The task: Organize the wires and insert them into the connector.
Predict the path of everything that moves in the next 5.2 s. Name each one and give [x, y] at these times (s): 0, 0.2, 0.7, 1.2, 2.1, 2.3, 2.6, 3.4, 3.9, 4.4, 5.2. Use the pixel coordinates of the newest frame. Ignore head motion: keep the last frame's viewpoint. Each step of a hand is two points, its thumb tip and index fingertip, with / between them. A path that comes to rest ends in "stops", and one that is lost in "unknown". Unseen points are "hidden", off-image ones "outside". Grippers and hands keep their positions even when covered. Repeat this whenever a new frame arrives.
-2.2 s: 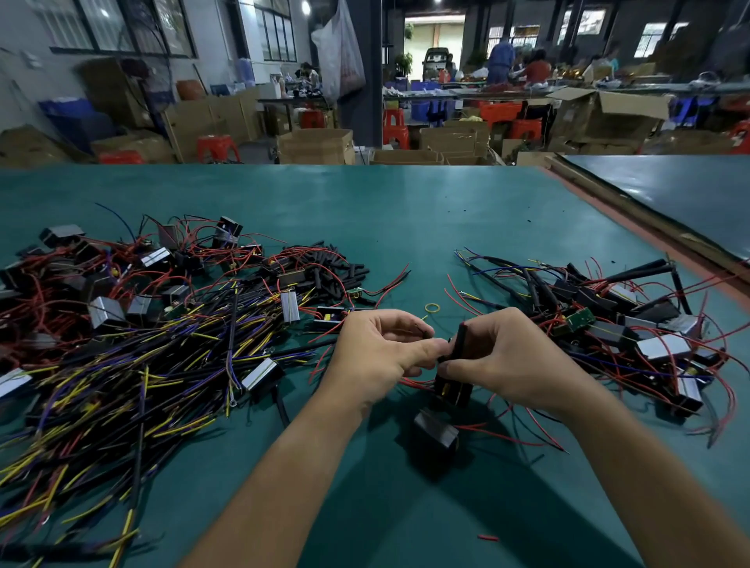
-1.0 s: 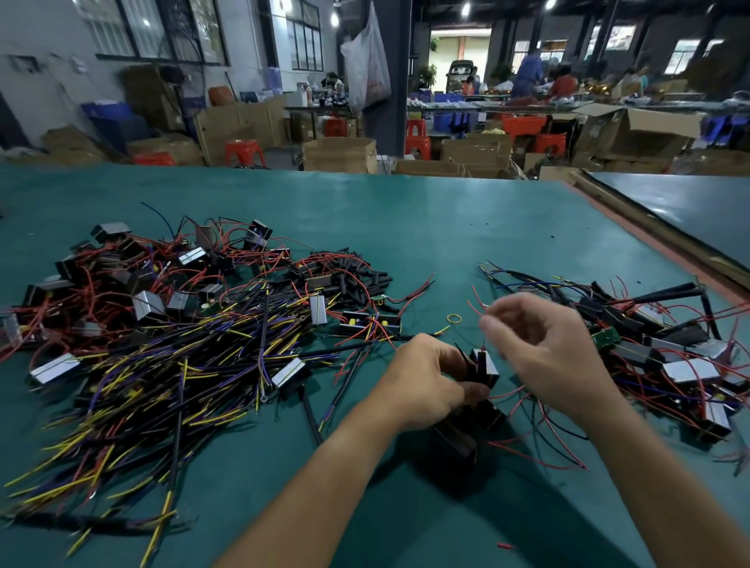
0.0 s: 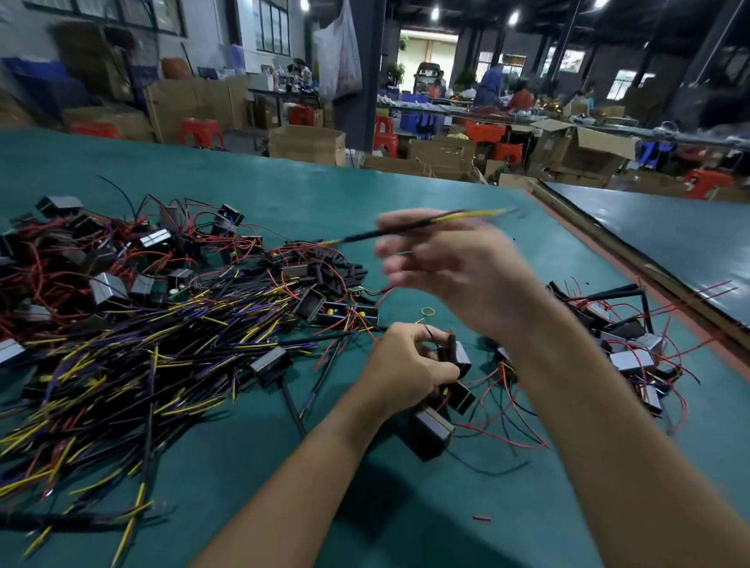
black sleeved cable with yellow and purple wires: [404, 227] [517, 248] [498, 279] [521, 306] [540, 272] [533, 271] [537, 271] [540, 281] [521, 283] [533, 277] [521, 254]
left hand: [457, 372]/[460, 353] [461, 359]/[458, 364] [456, 355]/[464, 349] [469, 377]/[473, 369] [457, 357]/[462, 357] [465, 346]/[464, 349] [466, 335]/[463, 346] [453, 327]/[454, 329] [447, 326]/[450, 331] [453, 338]/[457, 332] [463, 345]/[459, 339]
right hand: [405, 250]/[378, 229] [508, 243]/[496, 248] [488, 274]/[485, 294] [483, 361]/[486, 363] [482, 311]/[483, 314] [475, 316]/[478, 320] [472, 321]/[470, 327] [469, 320]/[469, 325] [465, 330]/[469, 340] [463, 322]/[468, 330] [470, 304]/[476, 311]

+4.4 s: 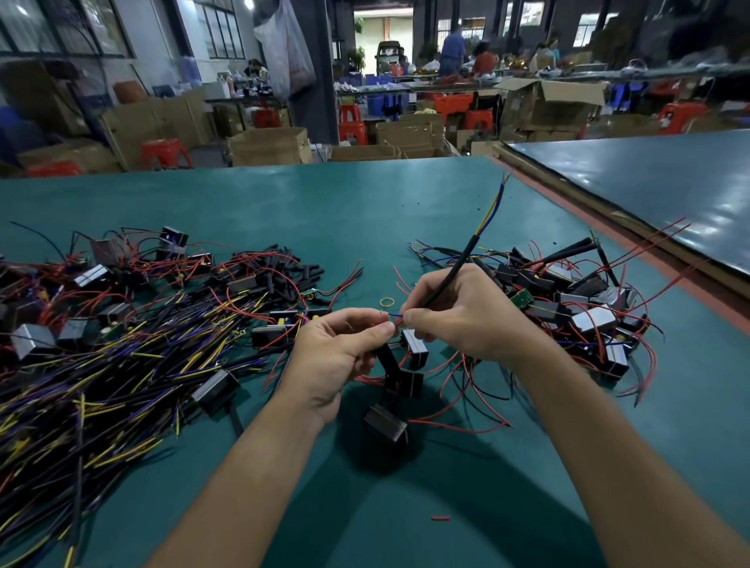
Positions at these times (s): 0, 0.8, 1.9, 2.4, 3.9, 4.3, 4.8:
black sleeved cable with yellow and purple wires: [466, 252] [448, 229] [433, 241] [441, 240] [438, 248] [444, 248] [452, 249]
left hand: [395, 330]/[392, 325] [406, 336]/[399, 331] [403, 330]/[400, 329] [405, 327]/[399, 332] [413, 331]/[401, 332] [404, 327]/[409, 338] [394, 322]/[404, 335]
right hand: [403, 312]/[408, 319] [408, 291]/[412, 298] [402, 307]/[405, 316] [403, 310]/[406, 320] [402, 311]/[406, 322] [403, 310]/[409, 314] [408, 315]/[408, 320]

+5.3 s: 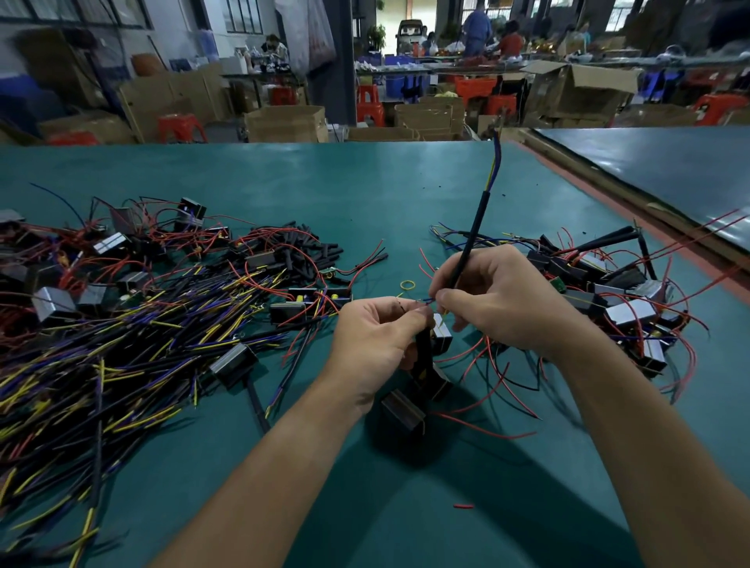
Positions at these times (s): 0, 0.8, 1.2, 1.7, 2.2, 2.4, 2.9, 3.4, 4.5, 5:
black and silver module assembly with red wires: [423, 390] [419, 399] [418, 396] [419, 393] [419, 393] [420, 397] [418, 400] [422, 395] [415, 402] [418, 405]
black sleeved cable with yellow and purple wires: [477, 223] [460, 230] [509, 232] [521, 233] [516, 229] [512, 231] [501, 231] [520, 222] [505, 228] [497, 228]
left hand: [429, 312]/[434, 319] [435, 316]/[436, 321] [435, 318]/[434, 321] [421, 305]/[425, 310] [425, 302]/[427, 304] [436, 313]/[435, 312] [435, 309]/[430, 328] [434, 309]/[434, 318] [435, 308]/[436, 325] [436, 313]/[436, 329]
right hand: [439, 292]/[434, 297] [451, 307]/[430, 316] [431, 297]/[431, 293] [429, 301]/[428, 290] [427, 297]/[434, 290] [428, 300]/[434, 295] [427, 303]/[433, 293] [431, 297]/[433, 284] [427, 299]/[433, 292] [430, 301]/[433, 292]

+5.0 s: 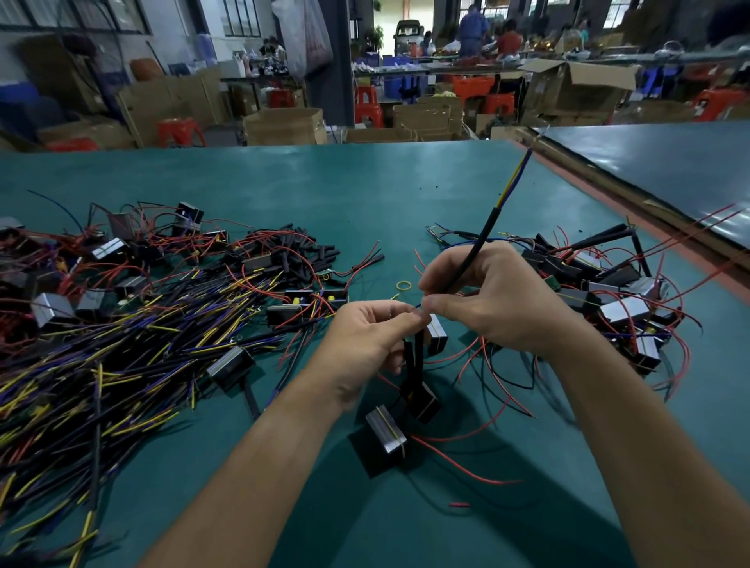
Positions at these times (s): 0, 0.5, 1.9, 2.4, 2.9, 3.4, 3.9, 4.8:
black sleeved cable with yellow and purple wires: [487, 228] [491, 226] [501, 227] [502, 228] [518, 232] [520, 237] [518, 237] [521, 257]
left hand: [429, 313]/[429, 330] [429, 318]/[428, 333] [424, 317]/[421, 317] [418, 323]/[410, 312] [430, 324]/[403, 316] [428, 321]/[431, 312] [422, 313]/[427, 309] [419, 316]/[422, 308]
right hand: [422, 301]/[425, 293] [420, 302]/[422, 297] [423, 300]/[422, 298] [430, 298]/[428, 292] [429, 301]/[425, 294] [429, 298]/[425, 294] [428, 307]/[427, 310] [423, 313]/[424, 312]

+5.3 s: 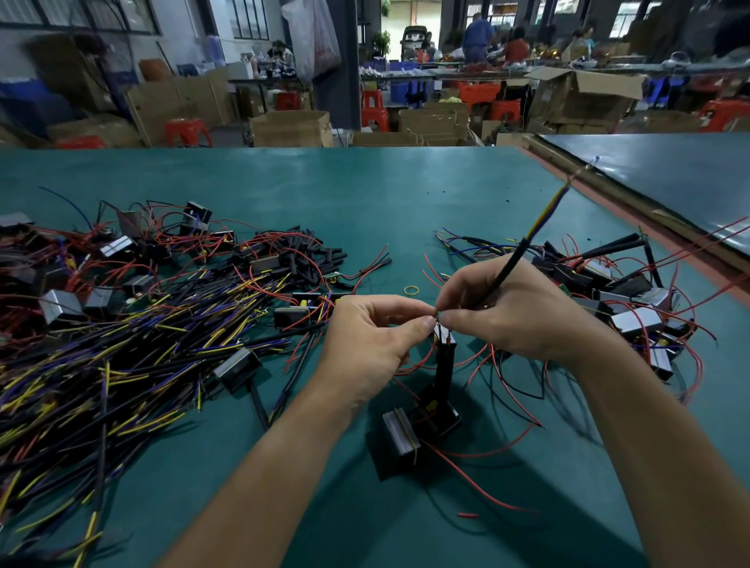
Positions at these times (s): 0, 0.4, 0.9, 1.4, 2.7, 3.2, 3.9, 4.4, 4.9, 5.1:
black sleeved cable with yellow and purple wires: [521, 247] [528, 246] [527, 244] [532, 251] [552, 269] [546, 257] [505, 249] stops
left hand: [434, 320]/[437, 314] [438, 323]/[428, 324] [462, 327]/[443, 324] [446, 325]/[444, 328] [442, 334]/[448, 338] [447, 333]/[448, 343] [440, 322]/[435, 336] [437, 319]/[431, 331] [432, 320]/[435, 337] [427, 324]/[433, 333]
right hand: [438, 317]/[438, 320] [443, 319]/[444, 325] [443, 315]/[438, 321] [443, 315]/[434, 317] [444, 336]/[447, 333] [447, 319]/[444, 315] [440, 319]/[437, 319] [439, 312]/[437, 301] stops

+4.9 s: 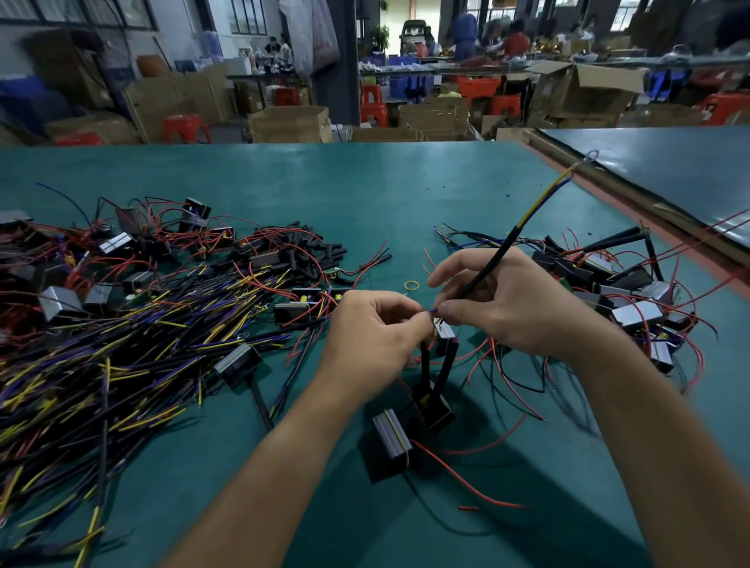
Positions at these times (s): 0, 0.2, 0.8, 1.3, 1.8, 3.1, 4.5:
black sleeved cable with yellow and purple wires: [509, 241] [508, 241] [454, 235] [463, 234] [453, 236] [470, 233] [493, 231]
left hand: [432, 314]/[435, 331] [426, 318]/[432, 327] [425, 316]/[425, 322] [427, 309]/[423, 318] [427, 324]/[422, 327] [433, 321]/[441, 327] [453, 332]/[450, 330]
right hand: [438, 307]/[431, 290] [437, 308]/[432, 292] [436, 303]/[433, 304] [441, 295]/[437, 295] [437, 306]/[428, 312] [437, 314]/[438, 323] [454, 304]/[451, 295]

